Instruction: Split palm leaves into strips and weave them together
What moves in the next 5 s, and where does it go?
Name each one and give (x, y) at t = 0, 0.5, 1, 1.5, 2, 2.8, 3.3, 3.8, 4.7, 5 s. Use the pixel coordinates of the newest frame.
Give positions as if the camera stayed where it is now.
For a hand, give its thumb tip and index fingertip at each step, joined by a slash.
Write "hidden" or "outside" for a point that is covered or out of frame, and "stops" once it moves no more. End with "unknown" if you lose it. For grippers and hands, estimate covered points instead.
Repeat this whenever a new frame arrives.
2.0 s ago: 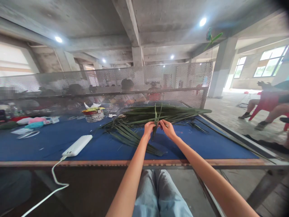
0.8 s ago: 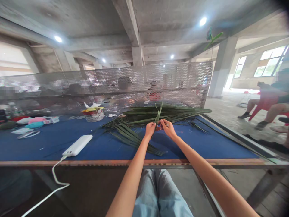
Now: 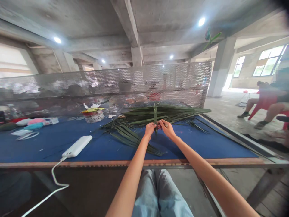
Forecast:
long green palm leaf: (156, 122) (155, 122) (156, 122) (156, 122) (155, 121) (161, 123) (163, 128) (187, 126) (180, 135) (182, 137)
small red leaf splitter: (158, 127) (156, 127) (158, 127) (157, 127) (157, 127) (159, 128) (153, 127) (149, 126) stops
slim metal snips: (164, 125) (164, 125) (165, 125) (165, 125) (168, 121) (166, 122) (168, 125) (191, 121) (160, 121) (161, 120)
left hand: (157, 125)/(158, 125) (155, 123)/(156, 125) (158, 125)/(157, 122) (156, 124)/(157, 124) (156, 125)/(156, 124) (159, 121)/(162, 127) (154, 122)/(154, 123) (147, 119)/(148, 122) (151, 120)/(149, 122) (150, 120)/(150, 122)
right hand: (160, 121)/(158, 125) (160, 121)/(158, 126) (160, 121)/(159, 126) (160, 121)/(158, 126) (164, 118)/(163, 121) (161, 121)/(167, 122) (162, 130)/(167, 127) (186, 127)/(189, 125) (156, 124)/(156, 126) (155, 121)/(155, 122)

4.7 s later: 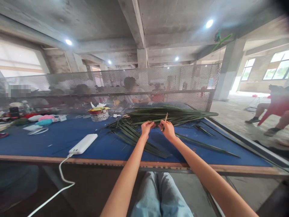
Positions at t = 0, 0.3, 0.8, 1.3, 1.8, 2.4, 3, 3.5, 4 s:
slim metal snips: (164, 122) (166, 122) (158, 128) (157, 128) (157, 128) (159, 127) (162, 125) stops
right hand: (161, 126)/(161, 127) (160, 122)/(160, 124) (155, 129)/(152, 127) (155, 129)/(151, 125) (155, 128)/(152, 124) (156, 126)/(153, 123) (158, 124)/(156, 123) stops

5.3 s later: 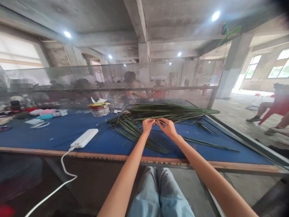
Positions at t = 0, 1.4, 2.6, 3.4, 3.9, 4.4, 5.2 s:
long green palm leaf: (188, 139) (190, 142) (188, 141) (184, 138) (180, 135) (176, 132) (171, 129)
left hand: (155, 120)/(156, 121) (153, 119)/(151, 120) (151, 119)/(151, 119) (153, 117)/(152, 120) (152, 119)/(153, 121) (154, 117)/(154, 119) (151, 115)/(152, 119)

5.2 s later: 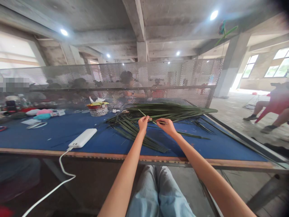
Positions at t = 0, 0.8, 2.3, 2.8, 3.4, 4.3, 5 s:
long green palm leaf: (169, 128) (162, 126) (154, 123) (153, 122) (152, 122) (150, 121) (150, 121)
left hand: (150, 115)/(151, 118) (149, 115)/(150, 118) (150, 118)/(152, 121) (149, 117)/(150, 118) (153, 119)/(151, 121) (150, 118)/(150, 119) (152, 121)/(152, 124)

